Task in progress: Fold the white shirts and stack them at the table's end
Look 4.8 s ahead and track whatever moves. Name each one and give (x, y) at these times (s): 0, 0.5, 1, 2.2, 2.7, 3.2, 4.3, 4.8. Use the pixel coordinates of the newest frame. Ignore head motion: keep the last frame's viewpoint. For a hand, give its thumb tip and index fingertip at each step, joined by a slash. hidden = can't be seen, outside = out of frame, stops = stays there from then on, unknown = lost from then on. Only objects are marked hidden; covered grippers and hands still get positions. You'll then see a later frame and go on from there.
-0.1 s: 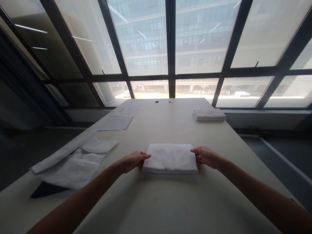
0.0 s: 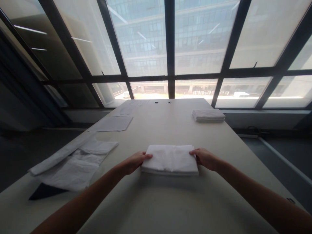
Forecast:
folded white shirt: (170, 159) (185, 148) (206, 118) (209, 112) stops
white long-sleeved collared shirt: (73, 163) (73, 163) (73, 163) (73, 163) (73, 163) (73, 163) (73, 163) (90, 165)
left hand: (154, 156)/(154, 158) (168, 153)/(170, 149) (193, 121)/(191, 117) (192, 111)/(189, 109) (170, 127)/(169, 124) (173, 139)/(172, 133) (168, 149)/(170, 146) (79, 155)/(71, 152)
right hand: (189, 153)/(190, 154) (202, 150)/(198, 145) (222, 121)/(222, 117) (227, 110)/(228, 113) (196, 126)/(197, 123) (174, 138)/(175, 132) (177, 141)/(175, 137) (177, 141)/(175, 138)

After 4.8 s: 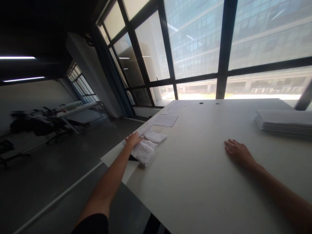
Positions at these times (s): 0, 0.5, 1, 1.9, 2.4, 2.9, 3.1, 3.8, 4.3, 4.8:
white long-sleeved collared shirt: (145, 146) (166, 148) (192, 152) (197, 154) (200, 154) (202, 155) (202, 154) (207, 156) (213, 162) (212, 166)
dark navy garment: (133, 158) (151, 151) (173, 142) (164, 141) (160, 137) (148, 141) (151, 141) (143, 139) stops
right hand: (227, 147)/(224, 143) (227, 147)/(224, 142) (214, 149)/(213, 136) (237, 136)/(235, 142) (240, 136)/(240, 145) (239, 136)/(239, 144) (239, 136)/(239, 144) (249, 135)/(249, 144) (248, 131)/(248, 136) (229, 140)/(226, 134)

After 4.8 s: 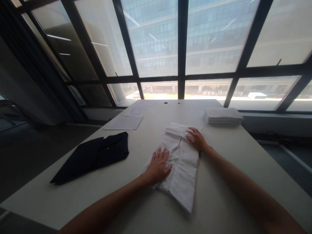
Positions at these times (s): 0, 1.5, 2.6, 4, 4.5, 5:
white long-sleeved collared shirt: (177, 162) (174, 167) (177, 161) (177, 158) (174, 141) (173, 140)
left hand: (170, 167)/(170, 152) (149, 152)/(150, 144) (173, 145)/(174, 138) (179, 148)/(175, 138) (175, 134)/(172, 129) (169, 131)/(168, 132)
right hand: (188, 137)/(186, 132) (183, 145)/(178, 137) (187, 112)/(186, 108) (181, 129)/(181, 126) (173, 140)/(176, 133) (181, 134)/(180, 131)

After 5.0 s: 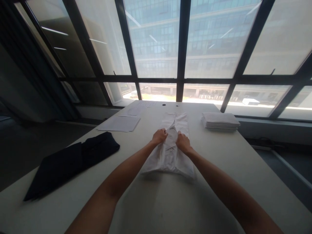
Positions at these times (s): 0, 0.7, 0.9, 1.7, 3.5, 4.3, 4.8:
left hand: (166, 134)/(165, 135) (147, 132)/(147, 129) (160, 140)/(160, 134) (166, 159)/(167, 153) (190, 130)/(188, 128) (68, 124)/(72, 119) (59, 139)/(61, 136)
right hand: (179, 138)/(178, 134) (205, 142)/(206, 138) (193, 145)/(195, 139) (184, 151)/(181, 148) (181, 145)/(179, 139) (181, 143)/(180, 138) (171, 123)/(167, 125)

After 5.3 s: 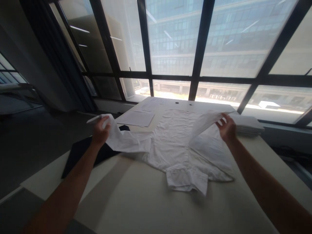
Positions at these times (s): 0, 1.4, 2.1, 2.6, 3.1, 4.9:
white long-sleeved collared shirt: (185, 144) hidden (191, 140) (187, 140) (184, 141) (185, 146)

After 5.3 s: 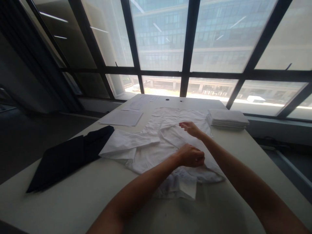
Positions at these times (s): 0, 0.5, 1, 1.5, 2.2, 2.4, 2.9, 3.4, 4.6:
left hand: (200, 158)/(198, 159) (168, 122)/(168, 120) (152, 118)/(151, 116) (177, 133)/(179, 128) (178, 131)/(180, 127) (179, 132)/(181, 128) (179, 135)/(181, 130) (177, 134)/(177, 129) (153, 118)/(151, 117)
right hand: (182, 124)/(178, 124) (192, 149)/(194, 140) (199, 148)/(202, 141) (195, 149)/(199, 142) (207, 133)/(209, 137) (210, 134)/(210, 137) (221, 156)/(218, 152) (217, 149)/(214, 148) (202, 142)/(206, 136)

